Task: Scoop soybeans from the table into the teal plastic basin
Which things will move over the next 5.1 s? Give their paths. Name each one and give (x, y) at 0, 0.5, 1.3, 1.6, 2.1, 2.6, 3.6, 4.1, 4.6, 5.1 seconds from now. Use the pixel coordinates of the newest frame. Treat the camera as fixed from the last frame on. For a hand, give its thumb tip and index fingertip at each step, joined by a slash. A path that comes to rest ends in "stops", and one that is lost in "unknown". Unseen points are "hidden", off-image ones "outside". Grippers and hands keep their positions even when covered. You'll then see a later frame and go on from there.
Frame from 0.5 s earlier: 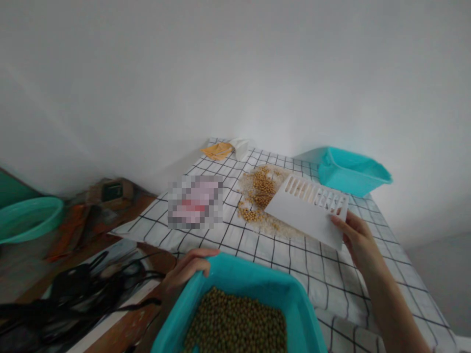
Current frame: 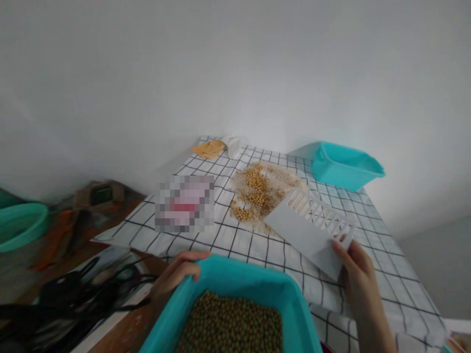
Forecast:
white slotted plastic scraper: (311, 231) (310, 232) (326, 254) (317, 260) (300, 251) (294, 249) (277, 243) (300, 229) (316, 232) (314, 233)
teal plastic basin with soybeans: hidden hidden (242, 330) (240, 331) (232, 328) stops
right hand: (334, 242)/(328, 235) (333, 242)/(328, 234) (353, 265)/(348, 257) (347, 267)/(336, 254) (328, 254)/(319, 245) (320, 253)/(322, 259) (302, 244)/(296, 243) (325, 239)/(319, 232) (337, 243)/(336, 243) (337, 245)/(335, 244)

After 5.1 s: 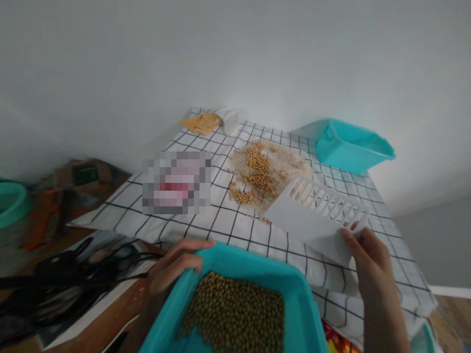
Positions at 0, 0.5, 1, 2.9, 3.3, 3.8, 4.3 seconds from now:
white slotted plastic scraper: (318, 218) (318, 223) (317, 221) (306, 240) (295, 235) (302, 212) (302, 211)
right hand: (342, 230)/(339, 228) (344, 236)/(340, 229) (343, 234)/(340, 229) (333, 246)/(328, 245) (325, 238)/(316, 236) (326, 224)/(321, 214) (323, 223)/(320, 223)

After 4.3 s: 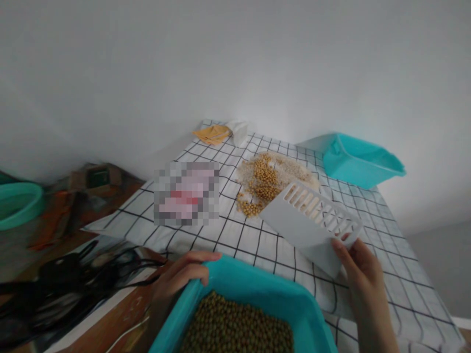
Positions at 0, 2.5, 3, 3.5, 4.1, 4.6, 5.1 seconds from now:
white slotted plastic scraper: (311, 226) (253, 237) (259, 223) (246, 229) (288, 217) (296, 222) (299, 229)
teal plastic basin with soybeans: (241, 328) hidden hidden (177, 328) (216, 322) (235, 319) (229, 317)
right hand: (333, 240)/(329, 239) (281, 239)/(272, 228) (283, 230)/(277, 217) (274, 234)/(265, 223) (308, 234)/(302, 228) (313, 240)/(307, 234) (316, 246)/(311, 245)

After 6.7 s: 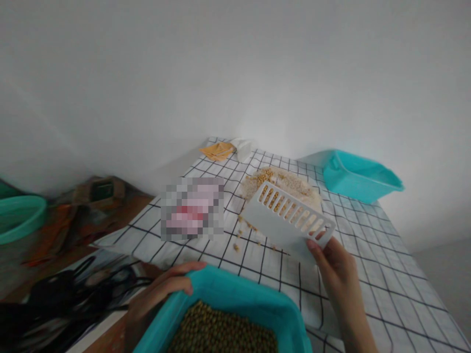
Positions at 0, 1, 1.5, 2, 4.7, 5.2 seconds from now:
white slotted plastic scraper: (288, 220) (309, 238) (310, 252) (308, 252) (259, 248) (293, 226)
teal plastic basin with soybeans: (223, 336) (221, 341) (220, 346) (218, 347) hidden hidden
right hand: (307, 241)/(301, 238) (328, 262)/(324, 256) (333, 274)/(330, 272) (330, 276)/(325, 269) (286, 255)/(276, 242) (314, 243)/(310, 229)

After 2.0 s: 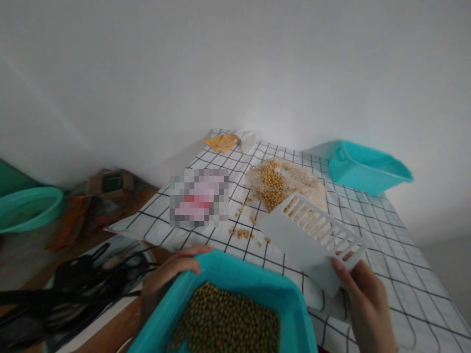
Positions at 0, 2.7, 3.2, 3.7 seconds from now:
white slotted plastic scraper: (311, 240) (263, 235) (297, 216) (292, 216)
right hand: (332, 263)/(328, 257) (289, 242)/(280, 230) (318, 231)/(314, 218) (312, 232)/(307, 224)

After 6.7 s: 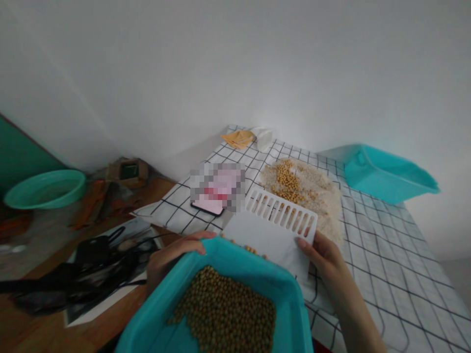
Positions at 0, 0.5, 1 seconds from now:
white slotted plastic scraper: (271, 230) (272, 232) (314, 212)
right hand: (300, 238)/(287, 229) (305, 240)/(293, 230) (335, 231)/(330, 227)

